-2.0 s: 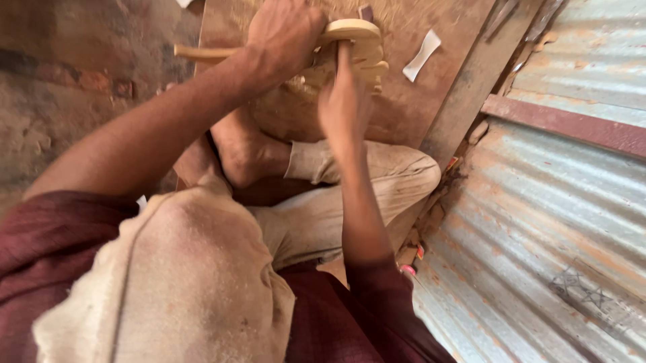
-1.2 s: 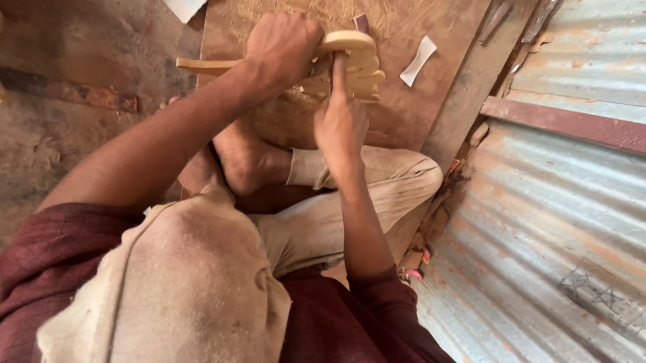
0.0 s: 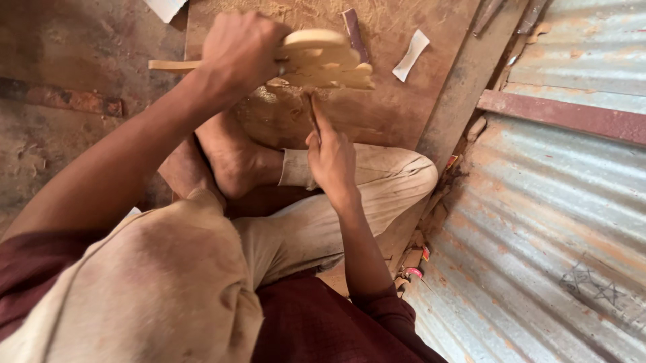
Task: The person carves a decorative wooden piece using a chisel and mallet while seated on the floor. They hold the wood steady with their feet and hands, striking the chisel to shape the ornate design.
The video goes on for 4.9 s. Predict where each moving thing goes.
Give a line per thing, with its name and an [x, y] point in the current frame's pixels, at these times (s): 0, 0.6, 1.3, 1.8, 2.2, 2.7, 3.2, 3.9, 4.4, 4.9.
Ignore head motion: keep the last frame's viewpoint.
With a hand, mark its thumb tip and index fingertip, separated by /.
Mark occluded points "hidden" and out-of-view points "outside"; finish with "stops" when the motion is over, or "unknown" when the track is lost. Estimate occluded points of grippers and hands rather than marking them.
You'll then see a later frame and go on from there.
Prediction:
carved wooden leaf ornament: [298, 61] [263, 62] [324, 80] [358, 108] [332, 111] [324, 124] [309, 122] [285, 105] [261, 83] [260, 81]
long maroon sandpaper stick: [312, 116] [316, 135] [343, 138] [337, 110] hidden hidden hidden [426, 85] [350, 125] [305, 109]
left hand: [273, 49]/[278, 39] [264, 19]/[289, 58] [296, 100]/[295, 86] [325, 176]/[325, 133] [308, 148]/[344, 113] [317, 165]/[349, 129] [312, 147]/[320, 134] [257, 96]/[255, 87] [223, 85]/[238, 67] [230, 83]/[238, 65]
right hand: [316, 138]/[318, 93] [313, 147]/[321, 113] [344, 142]/[338, 127] [354, 121]/[327, 117] [345, 117]/[318, 118] [334, 121]/[308, 121] [327, 118]/[302, 116] [420, 90]/[410, 88] [352, 135]/[364, 110] [303, 113]/[307, 101]

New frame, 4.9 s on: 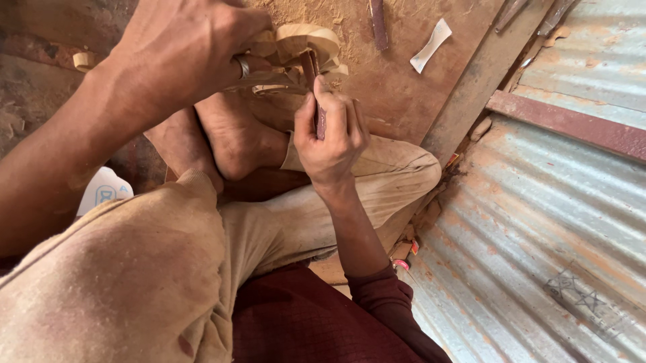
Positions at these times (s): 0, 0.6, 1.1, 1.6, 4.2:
carved wooden leaf ornament: [268, 52] [279, 60] [275, 66] [278, 33] [282, 22]
long maroon sandpaper stick: [315, 89] [316, 98] [311, 80] [315, 55] [291, 43]
left hand: [235, 50]/[246, 31] [260, 50]/[261, 42] [254, 56]/[257, 47] [279, 42]/[287, 19] [273, 33]/[259, 15]
right hand: [312, 93]/[318, 80] [309, 82]/[316, 82] [317, 91]/[319, 85] [325, 80]/[324, 71] [292, 53]/[298, 57]

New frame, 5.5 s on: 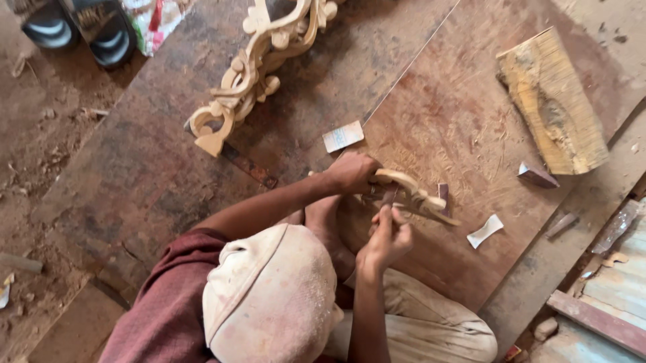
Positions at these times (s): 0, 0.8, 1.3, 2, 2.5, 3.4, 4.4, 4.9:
long maroon sandpaper stick: [389, 198] [396, 187] [397, 175] [396, 189] [396, 170] [391, 170] [388, 194] [390, 187]

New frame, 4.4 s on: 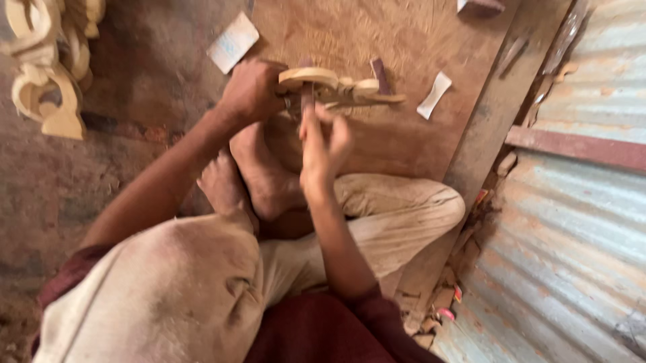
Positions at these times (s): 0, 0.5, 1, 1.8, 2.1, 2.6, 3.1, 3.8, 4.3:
carved wooden leaf ornament: [307, 84] [310, 87] [309, 88] [311, 87] [312, 92] [315, 100] [316, 90] stops
long maroon sandpaper stick: [308, 96] [309, 84] [305, 68] [307, 94] [313, 73] [325, 98] [326, 93] [323, 105] [323, 111]
left hand: [294, 98]/[286, 87] [293, 100]/[286, 91] [294, 97]/[287, 89] [295, 100]/[296, 86] [296, 101]/[296, 89] [306, 106]/[293, 95] [291, 97]/[294, 87] [297, 100]/[301, 89] [302, 102]/[296, 92]
right hand: [309, 104]/[310, 107] [318, 105]/[322, 117] [309, 106]/[311, 111] [307, 110]/[310, 121] [311, 108]/[313, 115] [328, 120]/[324, 106] [333, 121]/[328, 104] [330, 115]/[334, 118] [332, 115]/[334, 129]

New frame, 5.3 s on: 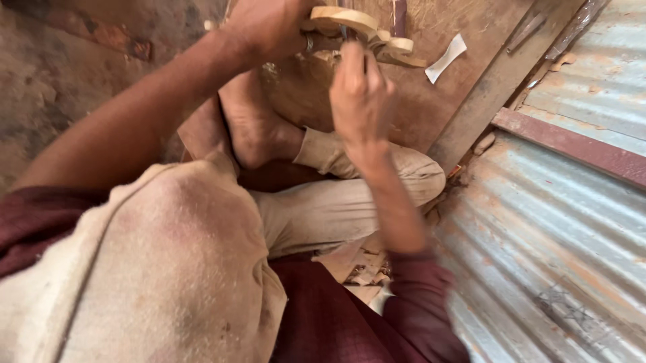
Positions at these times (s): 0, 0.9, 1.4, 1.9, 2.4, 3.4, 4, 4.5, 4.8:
long maroon sandpaper stick: [347, 33] [344, 40] [343, 17] [348, 36] [351, 48] [354, 16] [345, 45] stops
right hand: [351, 58]/[350, 60] [350, 58]/[352, 57] [346, 55]/[347, 55] [358, 57]/[353, 59] [348, 59]/[347, 76] [354, 61]/[354, 70] [354, 67]/[355, 81] [353, 61]/[348, 72] [353, 62]/[347, 61]

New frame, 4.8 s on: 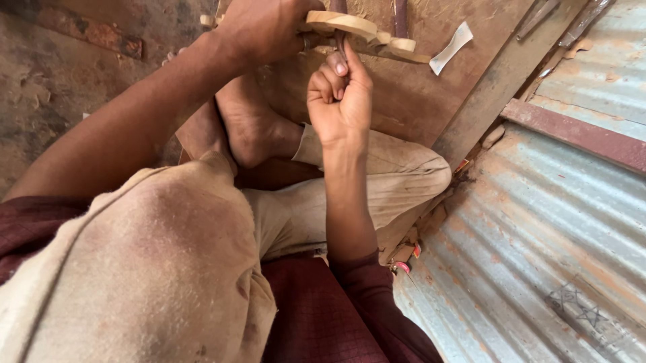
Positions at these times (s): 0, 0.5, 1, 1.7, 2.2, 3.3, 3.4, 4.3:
carved wooden leaf ornament: [331, 28] [331, 30] [333, 25] [346, 4] outside [275, 6] [267, 12] [277, 28]
long maroon sandpaper stick: [340, 40] [352, 52] [355, 61] [354, 107] [356, 105] [343, 110] stops
left hand: [315, 41]/[311, 26] [315, 39]/[312, 18] [318, 37]/[316, 14] outside outside [274, 12]/[289, 37] [277, 17]/[290, 43] [280, 44]/[286, 67]
right hand: [349, 56]/[342, 55] [365, 65]/[355, 57] [371, 81]/[365, 79] [367, 126]/[365, 129] [370, 119]/[367, 122] [356, 124]/[356, 126] [357, 124]/[358, 123] [355, 123]/[354, 117]

